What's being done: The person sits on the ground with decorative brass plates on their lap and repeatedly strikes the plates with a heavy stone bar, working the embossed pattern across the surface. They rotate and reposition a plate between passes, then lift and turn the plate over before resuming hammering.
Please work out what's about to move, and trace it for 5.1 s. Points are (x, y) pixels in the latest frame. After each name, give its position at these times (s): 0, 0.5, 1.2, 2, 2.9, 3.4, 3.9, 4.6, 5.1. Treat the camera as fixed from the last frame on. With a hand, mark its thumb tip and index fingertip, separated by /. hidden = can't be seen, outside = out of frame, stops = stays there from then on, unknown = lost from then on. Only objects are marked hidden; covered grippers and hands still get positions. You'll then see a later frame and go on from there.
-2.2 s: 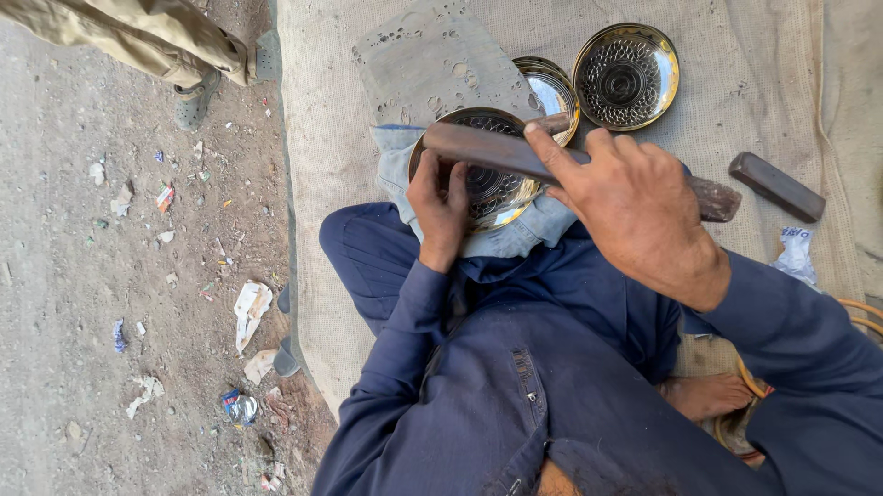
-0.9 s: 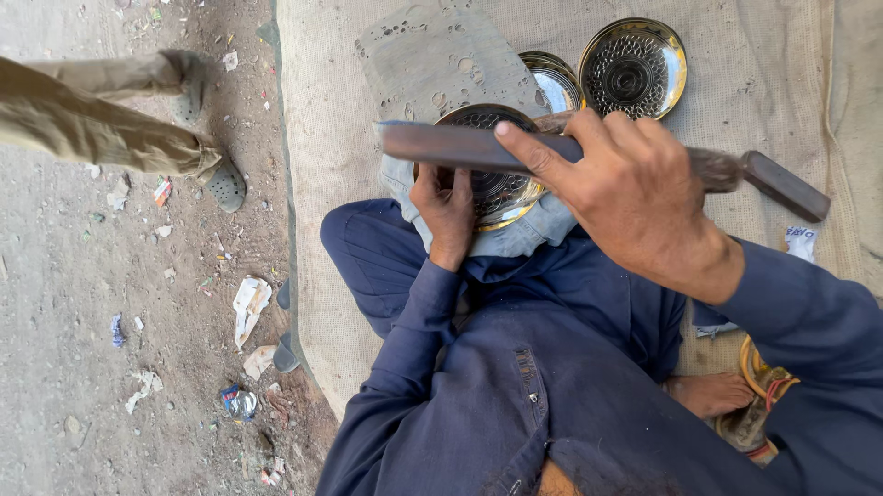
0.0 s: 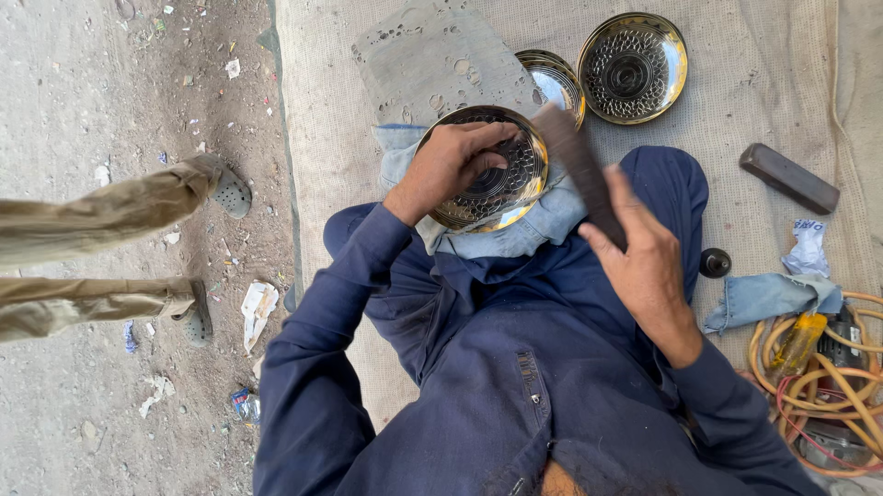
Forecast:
long dark striking bar: (589, 186) (595, 225) (595, 223) (592, 158) (541, 159) (580, 137) (574, 146) (584, 150) (563, 151)
small metal chisel: (487, 166) (521, 169) (516, 163) hidden (441, 182) (447, 157) (446, 171) stops
left hand: (507, 164)/(516, 128) (512, 183)/(543, 161) (513, 175)/(541, 156) (500, 160)/(509, 127) (458, 162)/(440, 145) (464, 151)/(445, 130) (462, 152)/(454, 145) (467, 150)/(448, 129) (468, 151)/(459, 143)
right hand: (580, 232)/(610, 170) (575, 262)/(616, 217) (565, 260)/(609, 214) (582, 204)/(616, 137) (566, 166)/(498, 131) (563, 163)/(524, 109) (568, 157)/(510, 120) (564, 158)/(506, 115) (557, 166)/(512, 121)

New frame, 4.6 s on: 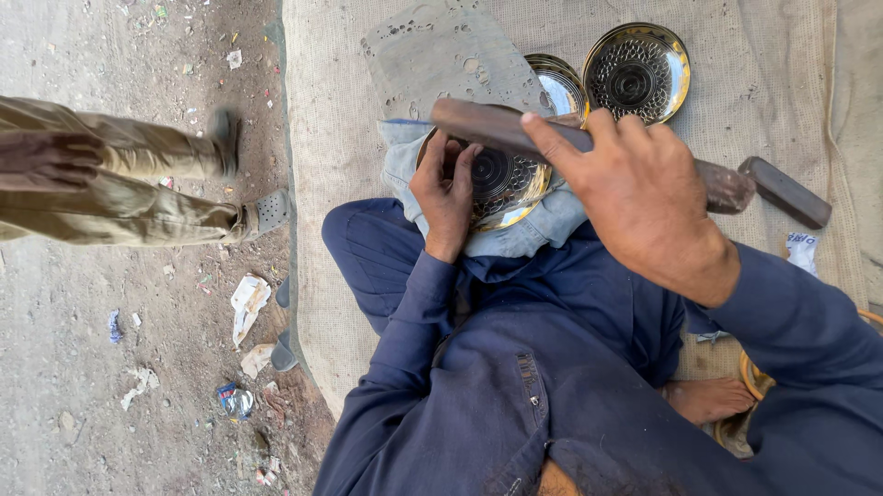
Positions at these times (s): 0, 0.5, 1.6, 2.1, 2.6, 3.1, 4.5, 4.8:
long dark striking bar: (590, 153) (569, 152) (573, 155) (565, 158) (598, 186) (598, 177) (608, 157) (584, 181)
small metal chisel: (450, 160) (452, 166) (454, 169) (455, 169) (454, 174) (497, 137) (512, 138) (509, 140)
left hand: (471, 150)/(453, 128) (472, 151)/(463, 142) (474, 158)/(461, 137) (476, 158)/(462, 142) (475, 162)/(463, 147) (504, 152)/(508, 111) (511, 158)/(527, 118) (511, 159)/(525, 120)
right hand: (570, 160)/(515, 114) (563, 167)/(521, 120) (561, 175)/(519, 126) (573, 181)/(524, 135) (573, 213)/(548, 157) (585, 227)/(628, 163) (583, 217)/(620, 163) (578, 222)/(610, 169)

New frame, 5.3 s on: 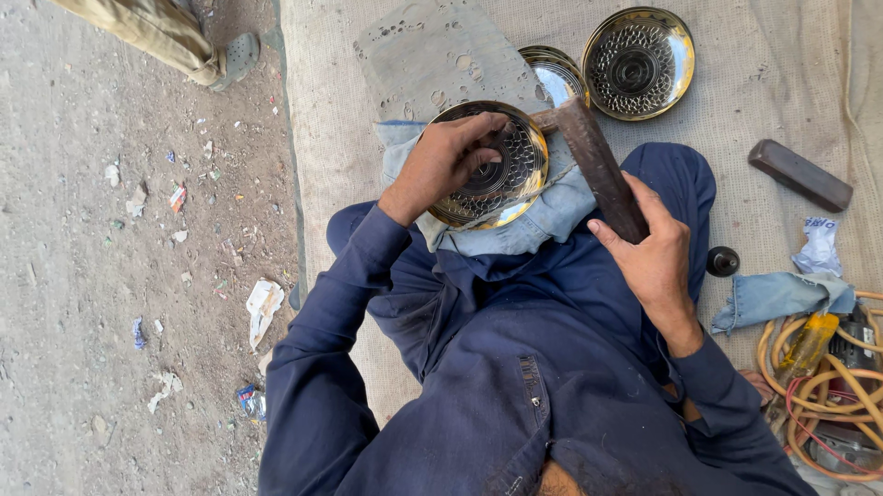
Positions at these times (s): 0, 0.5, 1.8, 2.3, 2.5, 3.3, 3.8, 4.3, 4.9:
long dark striking bar: (603, 174) (587, 164) (593, 188) (594, 214) (599, 221) (597, 222) (588, 219) (596, 222) (586, 216)
small metal chisel: (494, 139) (499, 142) (501, 149) (518, 144) (532, 161) (539, 170) (537, 170) (533, 171) (527, 160)
left hand: (499, 159)/(507, 121) (500, 161)/(512, 122) (499, 168)/(513, 130) (512, 163)/(532, 132) (520, 175)/(554, 152) (522, 182)/(561, 164) (517, 182)/(557, 165) (512, 183)/(553, 166) (512, 174)/(545, 153)
right hand: (590, 223)/(622, 172) (583, 211)/(611, 156) (573, 238)/(611, 181) (562, 252)/(583, 227) (560, 255)/(577, 252) (548, 257)/(573, 254) (557, 253)/(578, 251) (550, 259)/(573, 259) (552, 250)/(573, 252)

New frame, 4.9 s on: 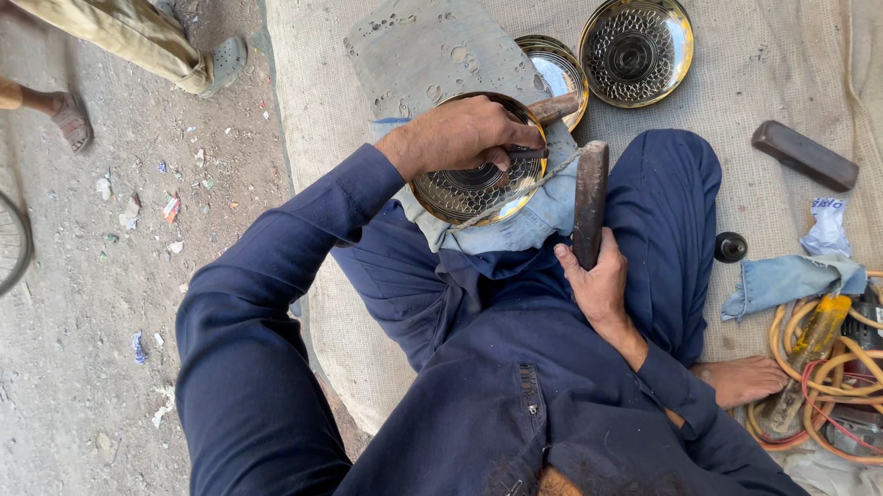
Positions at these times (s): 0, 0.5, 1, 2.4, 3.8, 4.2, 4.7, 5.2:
long dark striking bar: (589, 208) (608, 220) (563, 212) (604, 207) (564, 155) (560, 147) (582, 133) (578, 134)
small metal chisel: (527, 153) (524, 161) (519, 161) (515, 150) (477, 130) (464, 131) (464, 131) (476, 131)
left hand: (512, 169)/(544, 145) (508, 173)/(548, 153) (504, 174)/(546, 157) (506, 168)/(542, 146) (490, 147)/(493, 105) (480, 141)/(477, 104) (473, 150)/(472, 110) (485, 146)/(489, 109)
right hand: (556, 244)/(577, 245) (556, 247)/(577, 241) (548, 250)/(573, 242) (562, 243)/(603, 206) (568, 200)/(595, 123) (572, 192)/(585, 109) (586, 184)/(610, 103) (583, 179)/(604, 112)

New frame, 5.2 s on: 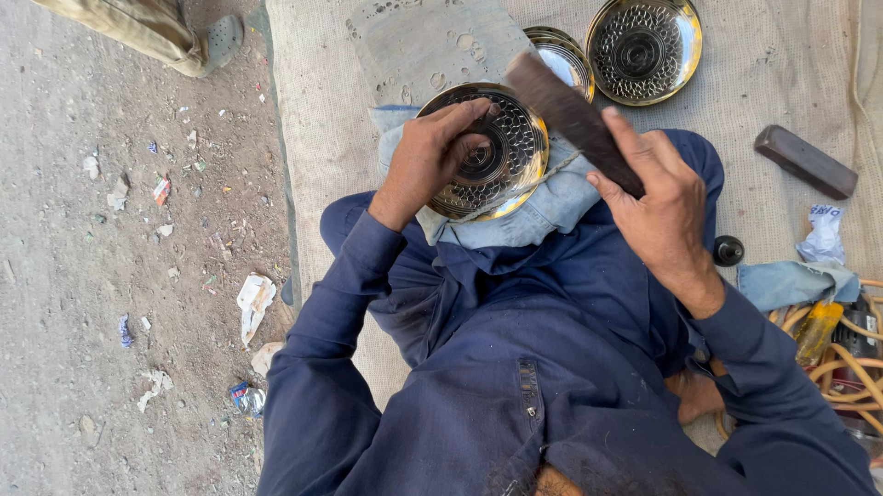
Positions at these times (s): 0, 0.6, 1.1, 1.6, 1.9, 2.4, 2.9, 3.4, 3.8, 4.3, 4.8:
long dark striking bar: (584, 130) (601, 144) (555, 131) (592, 134) (575, 137) (589, 133) (595, 124) (601, 132) (609, 126) (606, 114) (610, 121)
small metal chisel: (479, 123) (446, 142) (436, 155) (437, 153) (435, 163) (427, 143) (441, 146) (441, 155) (445, 148) (454, 137) (456, 134)
left hand: (487, 138)/(493, 100) (467, 138)/(456, 113) (455, 141)/(442, 125) (458, 140)/(442, 119) (454, 147)/(438, 129) (447, 143)/(421, 134) (460, 136)/(431, 120) (461, 131)/(440, 122) (467, 132)/(448, 115) (485, 129)/(468, 116) (484, 130)/(462, 99)
right hand: (586, 176)/(611, 108) (572, 169)/(540, 106) (562, 136)/(495, 95) (571, 139)/(507, 96) (565, 140)/(499, 109) (585, 133)/(517, 101) (581, 112)/(507, 94) (570, 127)/(495, 101) (575, 118)/(504, 91) (580, 136)/(554, 79) (592, 153)/(570, 90)

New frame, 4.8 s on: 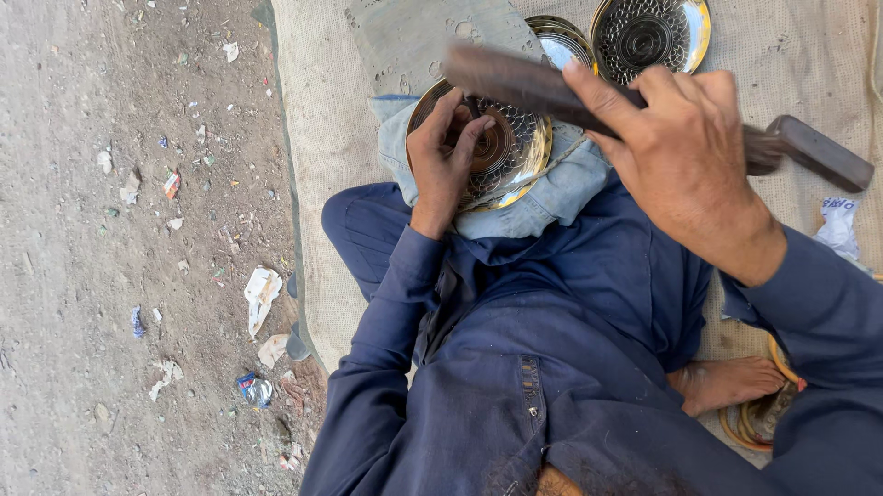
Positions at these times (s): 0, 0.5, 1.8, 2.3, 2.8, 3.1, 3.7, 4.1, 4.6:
long dark striking bar: (610, 109) (624, 136) (616, 145) (618, 140) (589, 163) (602, 168) (605, 207) (608, 202) (623, 211)
small metal chisel: (457, 125) (483, 113) (473, 123) (504, 116) (510, 122) (511, 129) (516, 119) (529, 142) (531, 139)
left hand: (485, 122)/(462, 89) (504, 128)/(501, 82) (498, 133)/(487, 104) (507, 139)/(517, 98) (509, 148)/(523, 105) (507, 151)/(528, 111) (505, 138)/(523, 104) (515, 149)/(551, 137) (514, 149)/(552, 132)
right hand: (592, 142)/(568, 78) (605, 162)/(611, 86) (589, 177)/(594, 91) (590, 196)/(638, 123) (581, 213)/(621, 150) (583, 215)/(626, 162) (580, 251)/(607, 245) (561, 246)/(580, 246) (568, 252)/(584, 244)

